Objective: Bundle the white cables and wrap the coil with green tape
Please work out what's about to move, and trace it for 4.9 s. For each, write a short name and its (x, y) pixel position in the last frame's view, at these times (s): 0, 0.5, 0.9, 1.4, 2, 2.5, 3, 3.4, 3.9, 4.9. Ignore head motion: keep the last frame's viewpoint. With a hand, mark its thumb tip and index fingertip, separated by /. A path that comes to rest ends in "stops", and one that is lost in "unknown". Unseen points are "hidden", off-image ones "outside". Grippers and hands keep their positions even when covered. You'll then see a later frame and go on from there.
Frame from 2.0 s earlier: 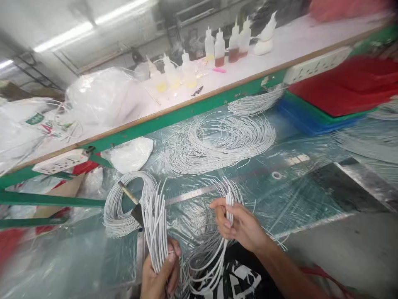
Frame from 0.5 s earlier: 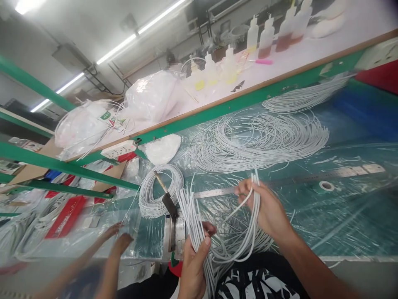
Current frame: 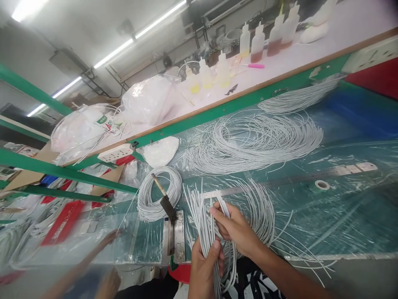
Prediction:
bundle of white cables: (215, 245) (214, 244) (214, 244) (216, 237) (216, 243) (218, 245) (216, 242) (217, 241) (219, 239) (215, 240)
left hand: (219, 238)/(219, 241) (214, 233)/(214, 233) (219, 235)/(219, 237) (224, 235)/(225, 239) (215, 228)/(219, 236) (215, 229)/(219, 234) (218, 231)/(222, 236) (214, 233)/(222, 243) (222, 245)/(229, 253) (215, 247)/(224, 254)
right hand: (211, 207)/(215, 216) (225, 197)/(220, 207) (219, 201)/(226, 212) (219, 197)/(221, 216) (213, 213)/(214, 220) (227, 202)/(230, 210) (217, 205)/(220, 215) (222, 199)/(219, 207) (230, 181)/(227, 189) (210, 203)/(215, 205)

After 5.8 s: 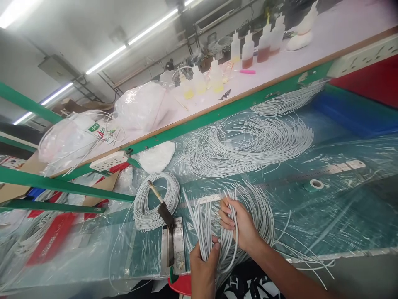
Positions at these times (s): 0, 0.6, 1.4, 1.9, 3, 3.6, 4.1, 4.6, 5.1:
bundle of white cables: (215, 248) (214, 244) (210, 248) (200, 263) (166, 272) (168, 271) (167, 274) (172, 267) (171, 265)
left hand: (220, 240)/(217, 240) (224, 249)/(219, 246) (211, 240)/(214, 240) (195, 264)/(205, 257) (165, 275)/(182, 265) (165, 267)/(180, 262) (164, 264)/(179, 261) (168, 263)/(180, 270) (166, 257)/(179, 250)
right hand: (226, 196)/(228, 207) (229, 192)/(227, 201) (205, 214)/(209, 218) (202, 216)/(205, 225) (168, 232)/(177, 238) (173, 228)/(177, 229) (164, 235)/(171, 239) (161, 245)/(173, 244) (180, 224)/(184, 232)

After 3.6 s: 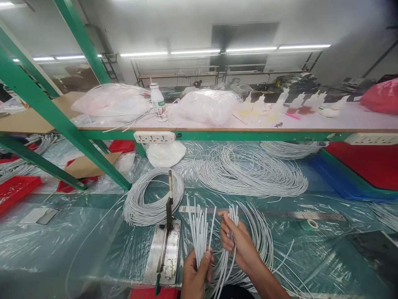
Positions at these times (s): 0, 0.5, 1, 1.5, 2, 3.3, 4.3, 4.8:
bundle of white cables: (210, 256) (210, 258) (215, 252) (212, 251) (216, 247) (216, 246) (220, 248) (221, 246)
left hand: (210, 250)/(213, 253) (206, 247)/(212, 252) (215, 246)/(216, 261) (209, 241)/(212, 241) (217, 239)/(220, 243) (213, 234)/(218, 240) (208, 232)/(213, 239) (218, 238)/(220, 246)
right hand: (226, 212)/(220, 217) (218, 217)/(214, 224) (210, 226)/(211, 232) (230, 211)/(228, 222) (223, 211)/(225, 224) (224, 207)/(225, 227) (229, 214)/(230, 219) (227, 210)/(222, 216)

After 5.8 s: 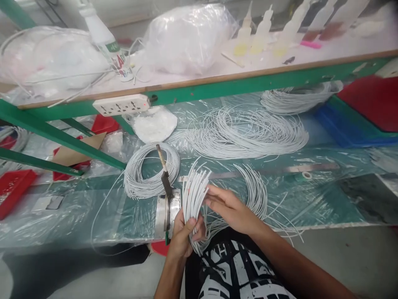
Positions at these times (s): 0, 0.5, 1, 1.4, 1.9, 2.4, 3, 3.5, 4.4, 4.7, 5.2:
bundle of white cables: (196, 209) (199, 213) (224, 204) (234, 210) (251, 230) (254, 231) (281, 212) (279, 211) (277, 206) (272, 206) (271, 207)
left hand: (195, 217)/(200, 209) (189, 216)/(197, 213) (230, 213)/(223, 204) (238, 217)/(234, 209) (236, 214)/(240, 224) (242, 210)/(234, 218) (288, 196)/(273, 201) (281, 193)/(271, 202) (287, 194)/(276, 198) (274, 195)/(271, 198) (274, 194)/(265, 197)
right hand: (206, 204)/(193, 192) (202, 200)/(198, 199) (222, 199)/(221, 202) (234, 199)/(231, 200) (257, 185)/(249, 191) (257, 192)/(252, 206) (296, 215)/(270, 211) (292, 211)/(272, 215) (284, 207)/(276, 221) (278, 205)/(271, 217) (272, 203)/(266, 215)

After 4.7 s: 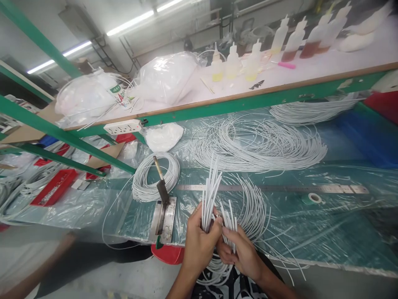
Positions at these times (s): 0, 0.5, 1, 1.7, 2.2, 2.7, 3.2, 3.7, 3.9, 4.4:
bundle of white cables: (218, 226) (217, 227) (216, 226) (213, 227) (206, 231) (193, 231) (186, 231) (186, 229) (184, 227) (183, 224)
left hand: (218, 216)/(217, 219) (219, 215)/(214, 217) (217, 214)/(214, 218) (218, 215)/(216, 216) (206, 219)/(210, 216) (194, 220)/(194, 222) (184, 219)/(189, 222) (185, 222)/(188, 221) (183, 221)/(185, 220) (182, 218)/(185, 217)
right hand: (223, 226)/(220, 237) (219, 224)/(216, 234) (218, 222)/(213, 225) (216, 226)/(210, 234) (209, 229)/(207, 238) (194, 231)/(196, 242) (188, 232)/(188, 243) (186, 237)/(185, 240) (183, 236)/(183, 240) (186, 228)/(179, 251)

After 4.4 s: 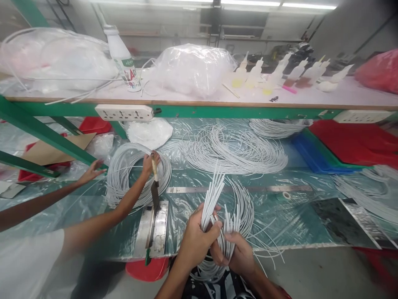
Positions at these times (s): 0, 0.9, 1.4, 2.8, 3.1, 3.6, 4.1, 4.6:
bundle of white cables: (219, 228) (214, 231) (212, 230) (210, 227) (211, 226) stops
right hand: (225, 231)/(220, 259) (214, 233)/(206, 225) (210, 231)/(202, 230) (212, 224)/(205, 220) (213, 225)/(204, 221) (210, 227)/(202, 237) (214, 230)/(209, 250) (211, 229)/(207, 253)

